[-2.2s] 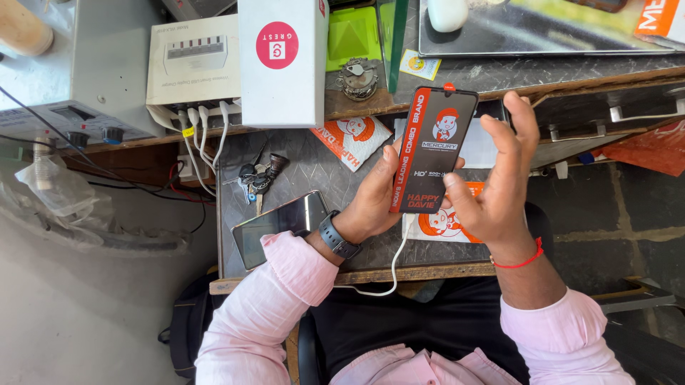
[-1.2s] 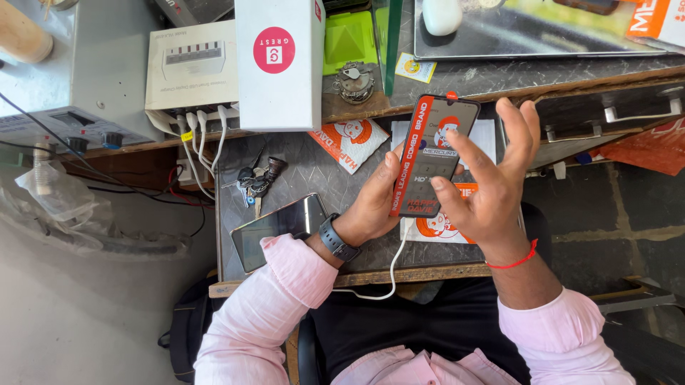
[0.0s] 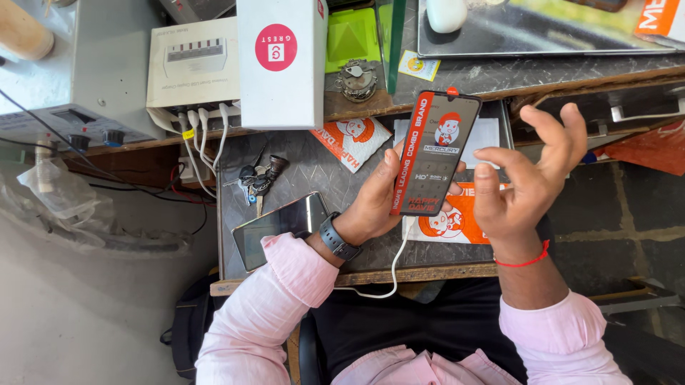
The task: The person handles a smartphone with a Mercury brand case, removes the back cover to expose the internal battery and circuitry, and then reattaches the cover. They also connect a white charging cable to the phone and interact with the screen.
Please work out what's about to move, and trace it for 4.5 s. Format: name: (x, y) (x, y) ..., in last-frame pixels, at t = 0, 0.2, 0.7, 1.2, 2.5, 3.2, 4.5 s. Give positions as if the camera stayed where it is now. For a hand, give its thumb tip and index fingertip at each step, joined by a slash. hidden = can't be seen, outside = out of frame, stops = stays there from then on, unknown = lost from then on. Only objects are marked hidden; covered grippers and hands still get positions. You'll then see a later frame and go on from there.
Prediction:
right hand: (473, 164)/(476, 157) (460, 167)/(466, 157) (482, 154)/(479, 151) (468, 166)/(464, 163) (435, 180)/(447, 135) (434, 190)/(474, 123) (416, 197)/(453, 136)

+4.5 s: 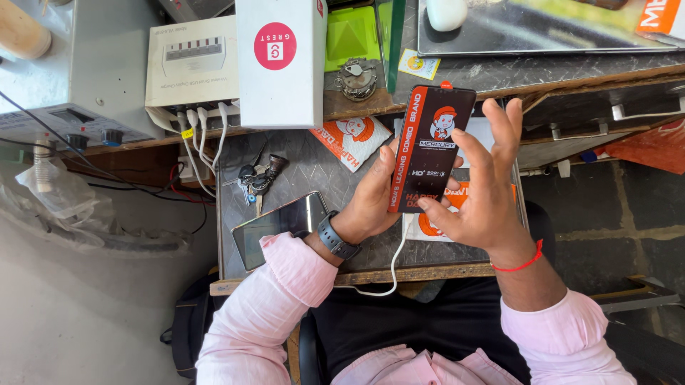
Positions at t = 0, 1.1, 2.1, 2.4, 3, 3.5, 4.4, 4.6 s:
smartphone with red and black Mercury screen film: (431, 150) (432, 150) (440, 158) (438, 155) (428, 147) (426, 145) (440, 158) (442, 160)
left hand: (380, 145)/(436, 127) (381, 146)/(438, 129) (395, 155)/(445, 136) (387, 152)/(442, 134) (375, 145)/(433, 124) (372, 144)/(431, 124) (397, 161)/(447, 135) (402, 163)/(449, 138)
right hand: (417, 196)/(454, 134) (416, 191)/(460, 128) (437, 169)/(484, 116) (445, 165)/(486, 114) (425, 189)/(471, 122) (437, 178)/(476, 117) (410, 191)/(474, 120) (413, 187)/(478, 117)

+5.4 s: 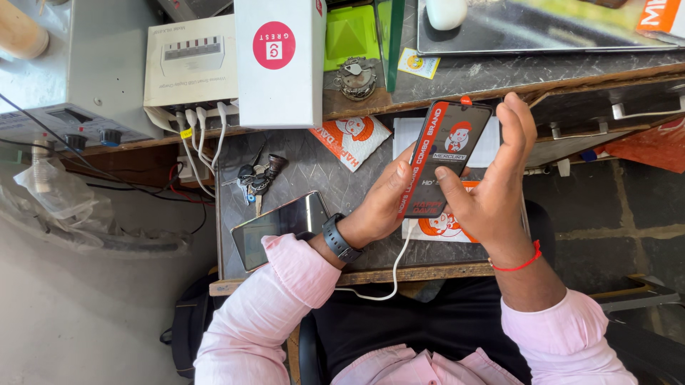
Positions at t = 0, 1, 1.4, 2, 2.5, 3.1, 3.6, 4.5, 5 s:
smartphone with red and black Mercury screen film: (444, 159) (435, 152) (433, 151) (436, 152) (440, 156) (442, 157) (448, 161) (447, 163) (443, 157)
left hand: (402, 162)/(447, 137) (384, 153)/(436, 130) (384, 153)/(437, 129) (386, 153)/(439, 130) (394, 162)/(448, 132) (395, 160)/(447, 136) (405, 166)/(450, 138) (404, 166)/(450, 138) (397, 159)/(452, 135)
right hand: (437, 167)/(502, 112) (419, 194)/(481, 116) (442, 178)/(494, 109) (434, 192)/(479, 117) (434, 178)/(489, 114) (451, 170)/(502, 109) (422, 178)/(501, 109) (410, 194)/(491, 116) (411, 201)/(492, 115)

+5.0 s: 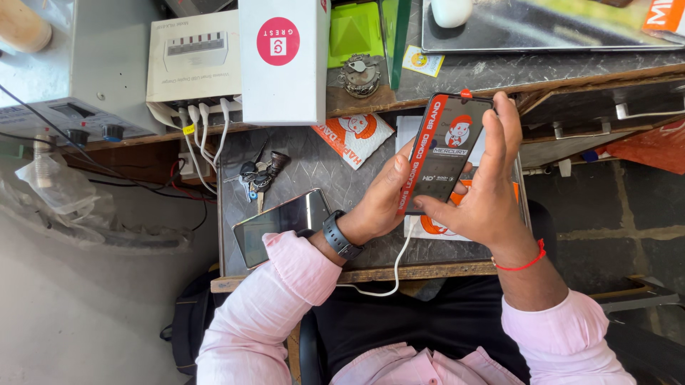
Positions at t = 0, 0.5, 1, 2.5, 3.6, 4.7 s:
left hand: (399, 157)/(454, 134) (392, 154)/(446, 128) (397, 157)/(450, 133) (383, 150)/(441, 124) (414, 168)/(457, 138) (396, 157)/(449, 132)
right hand: (412, 200)/(494, 113) (436, 193)/(502, 109) (429, 187)/(505, 103) (439, 189)/(497, 103) (436, 175)/(513, 105) (427, 195)/(496, 110)

